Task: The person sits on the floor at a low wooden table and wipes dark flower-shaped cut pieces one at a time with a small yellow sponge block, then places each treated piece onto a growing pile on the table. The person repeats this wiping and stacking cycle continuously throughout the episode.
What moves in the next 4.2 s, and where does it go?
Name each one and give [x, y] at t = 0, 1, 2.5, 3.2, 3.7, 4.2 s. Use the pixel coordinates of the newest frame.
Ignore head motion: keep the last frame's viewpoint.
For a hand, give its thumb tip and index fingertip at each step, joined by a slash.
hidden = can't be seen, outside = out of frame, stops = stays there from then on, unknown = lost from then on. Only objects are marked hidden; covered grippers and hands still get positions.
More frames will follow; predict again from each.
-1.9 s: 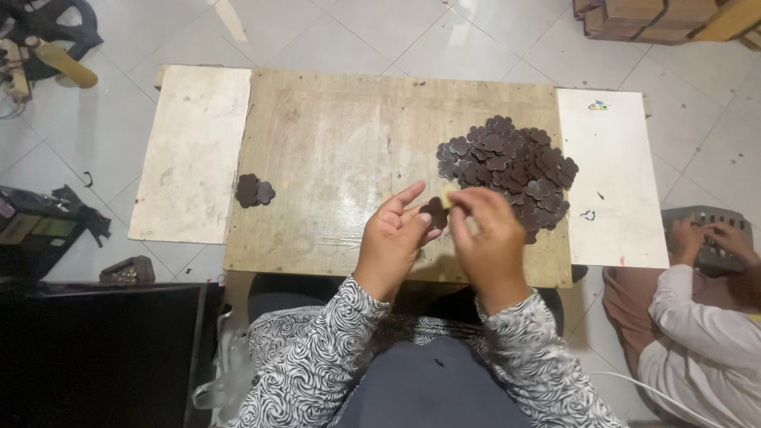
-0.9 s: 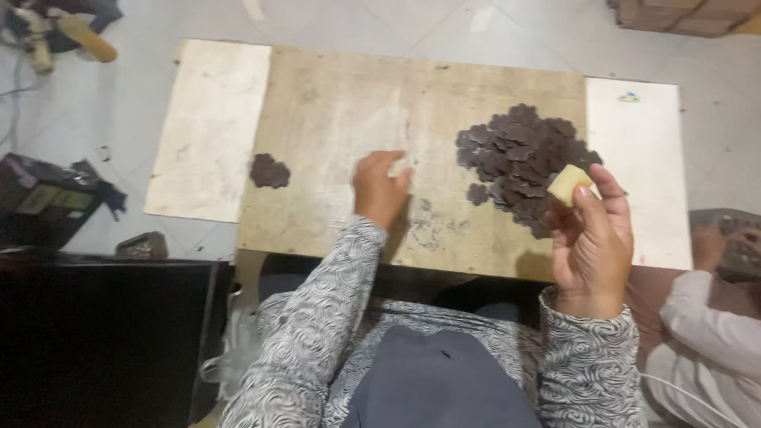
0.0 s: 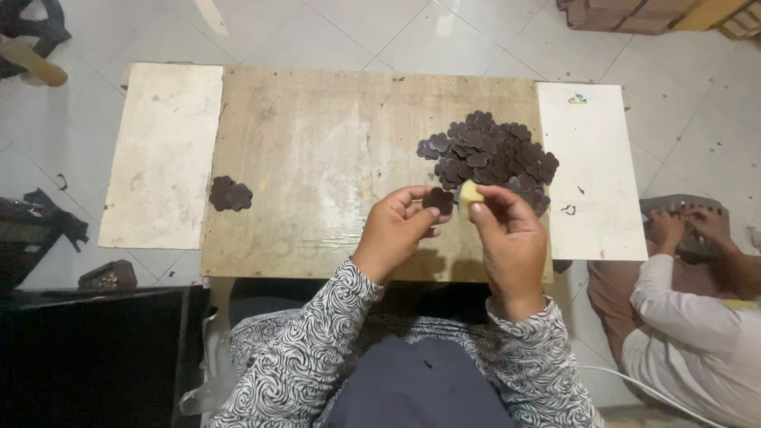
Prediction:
small yellow sponge block: [470, 194] [415, 193] [414, 204] [425, 204] [430, 192] [419, 207]
dark flower-shaped piece: [438, 201] [409, 203] [412, 193] [415, 213] [417, 209] [414, 202]
left hand: [433, 208]/[436, 190] [409, 213]/[418, 193] [397, 201]/[410, 189] [407, 212]/[422, 201] [414, 211]/[426, 194] [401, 203]/[420, 192]
right hand: [475, 204]/[478, 188] [427, 195]/[427, 181] [418, 218]/[419, 208] [438, 215]/[438, 202] [436, 199]/[440, 189] [426, 216]/[429, 204]

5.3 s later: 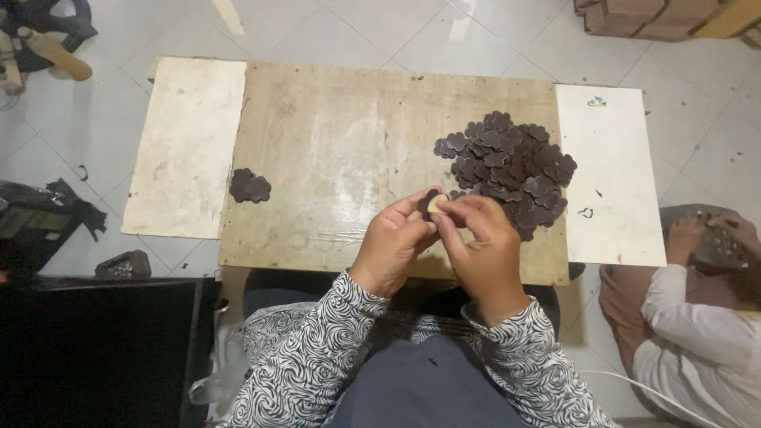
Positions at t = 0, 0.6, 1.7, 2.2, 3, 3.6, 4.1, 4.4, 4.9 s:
small yellow sponge block: [436, 204] [451, 192] [540, 198] [555, 215] [463, 201] [454, 207] [465, 204] [462, 204] [457, 207]
dark flower-shaped piece: [457, 196] [457, 196] [457, 196] [467, 197] [450, 218] [446, 221] [444, 206] [444, 205] [440, 219]
left hand: [429, 219]/[441, 191] [427, 228]/[438, 209] [307, 188]/[280, 167] [461, 209]/[444, 188] [447, 224]/[454, 208] [445, 219]/[452, 201] [438, 213]/[443, 195] [438, 211]/[445, 194] [432, 202]/[438, 188]
right hand: [439, 218]/[443, 204] [450, 205]/[452, 193] [552, 197]/[557, 187] [570, 217]/[570, 204] [467, 210]/[470, 201] [464, 215]/[465, 204] [466, 214]/[468, 204] [463, 216]/[468, 204] [461, 222]/[461, 208]

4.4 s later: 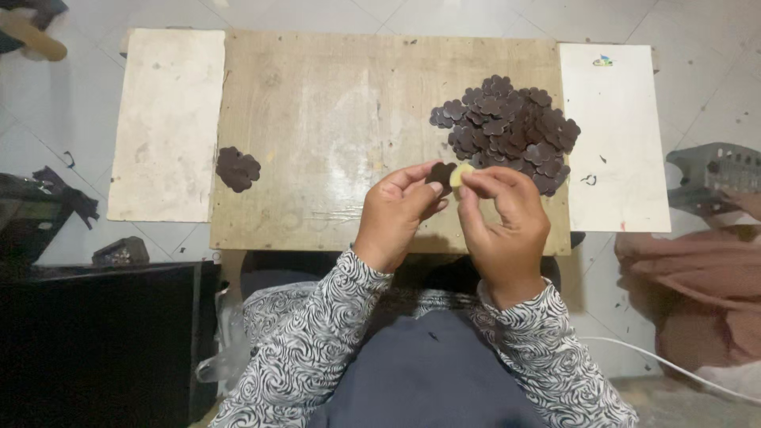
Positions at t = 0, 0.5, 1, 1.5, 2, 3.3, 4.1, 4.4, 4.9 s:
small yellow sponge block: [460, 176] [456, 179] [458, 182] [444, 176] [451, 175] [444, 177] [425, 184] [443, 180] [451, 177]
dark flower-shaped piece: [441, 177] [439, 192] [432, 178] [434, 197] [434, 182] [432, 186] [420, 192] [421, 188] [413, 182]
left hand: [436, 185]/[442, 167] [429, 176]/[435, 160] [420, 169]/[421, 142] [426, 175]/[443, 165] [438, 194]/[443, 163] [426, 192]/[436, 164] [410, 179]/[418, 148] [403, 187]/[411, 160] [415, 192]/[405, 157]
right hand: [462, 188]/[467, 175] [460, 195]/[460, 180] [455, 198]/[458, 186] [451, 190]/[454, 178] [451, 188]/[454, 180] [449, 186]/[454, 173] [435, 203]/[439, 190] [443, 195]/[444, 184] [449, 189]/[453, 177]

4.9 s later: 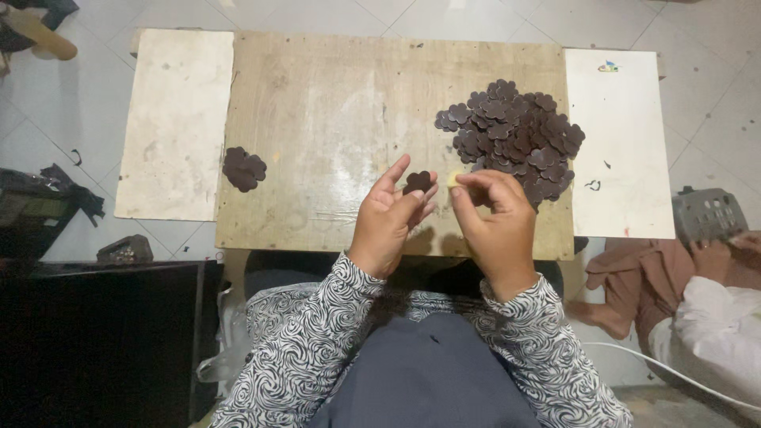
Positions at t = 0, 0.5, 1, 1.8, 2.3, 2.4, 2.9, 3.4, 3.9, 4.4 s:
small yellow sponge block: [455, 180] [425, 194] [495, 174] [561, 209] [533, 205] [507, 187] [424, 178] [427, 163] [430, 176] [455, 164]
dark flower-shaped piece: [417, 184] [386, 174] [317, 178] [216, 185] stops
dark flower-shaped piece: hidden hidden hidden hidden [450, 135] [451, 171] [424, 192] [423, 181] stops
left hand: [419, 194]/[409, 160] [388, 185]/[390, 179] [273, 174]/[223, 161] [452, 119]/[438, 103] [448, 144]/[443, 138] [449, 180]/[450, 164] [426, 193]/[435, 173] [420, 189]/[429, 167] [421, 188]/[432, 173] [412, 191]/[427, 180]
right hand: [453, 192]/[457, 180] [435, 206]/[436, 194] [500, 187]/[505, 177] [574, 213]/[581, 200] [549, 203]/[545, 186] [517, 191]/[518, 174] [439, 182]/[440, 168] [433, 174]/[432, 161] [443, 183]/[445, 166] [456, 177]/[460, 162]

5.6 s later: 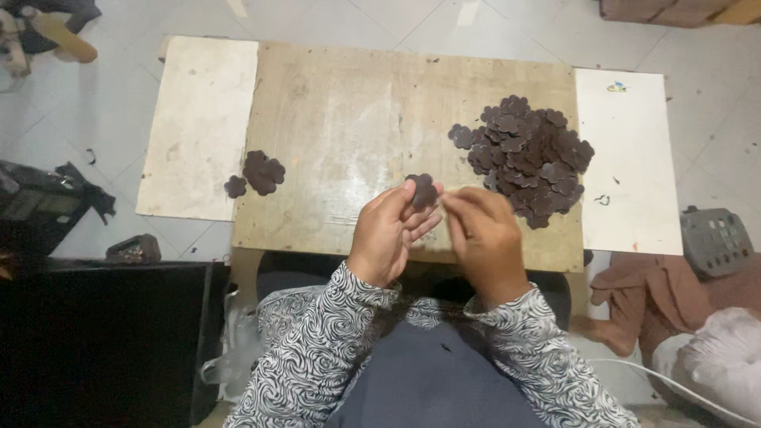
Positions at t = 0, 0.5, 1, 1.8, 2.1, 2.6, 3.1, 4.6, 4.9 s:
small yellow sponge block: [444, 197] [461, 198] [434, 203] [459, 188] [438, 200] [429, 214] [437, 201] [462, 202] [480, 198]
dark flower-shaped piece: [421, 190] [435, 199] [433, 216] [444, 206] [433, 199] [431, 200] [436, 195] [251, 181] hidden
left hand: [403, 183]/[427, 181] [434, 203]/[436, 197] [435, 209]/[447, 197] [440, 210]/[453, 195] [428, 200]/[449, 192] [414, 194]/[434, 192] [431, 206]/[443, 193] [264, 174]/[244, 167] [271, 165]/[212, 175]
right hand: [445, 211]/[443, 197] [474, 207]/[475, 186] [449, 208]/[451, 192] [464, 196]/[464, 183] [451, 211]/[449, 194] [431, 228]/[432, 214] [448, 213]/[446, 197] [468, 213]/[471, 197] [487, 210]/[490, 197]

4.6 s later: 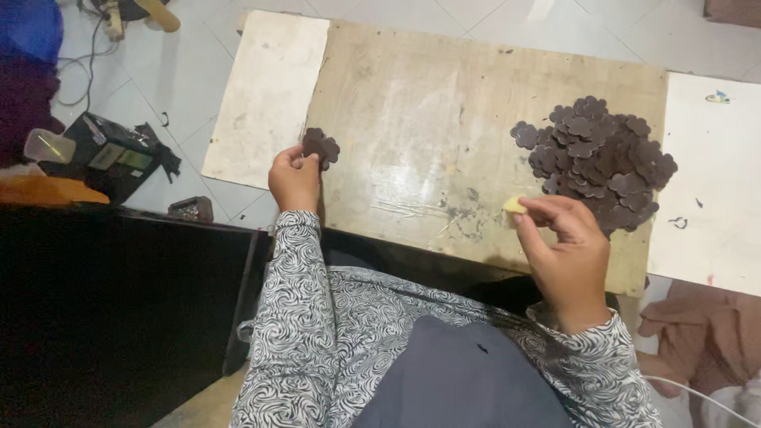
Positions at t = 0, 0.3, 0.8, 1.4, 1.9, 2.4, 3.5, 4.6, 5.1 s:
small yellow sponge block: [515, 206] [536, 203] [613, 214] [569, 209] [522, 148] [483, 162] [510, 175] [504, 178] [485, 191]
dark flower-shaped piece: hidden hidden hidden [514, 163] [488, 178] [478, 188] [481, 174] [478, 183] [479, 174]
left hand: [315, 153]/[298, 144] [323, 145]/[267, 148] [510, 153]/[505, 133] [516, 158]/[507, 155] [480, 187]/[487, 156] [477, 180]/[492, 161] [473, 181]/[488, 160] [466, 175]/[477, 151] [469, 173]/[482, 152]
right hand: [519, 218]/[525, 202] [541, 218]/[547, 204] [632, 222]/[635, 206] [572, 214]/[575, 201] [511, 167]/[514, 151] [492, 177]/[493, 160] [513, 188]/[515, 173] [499, 193]/[502, 185] [493, 205]/[499, 195]

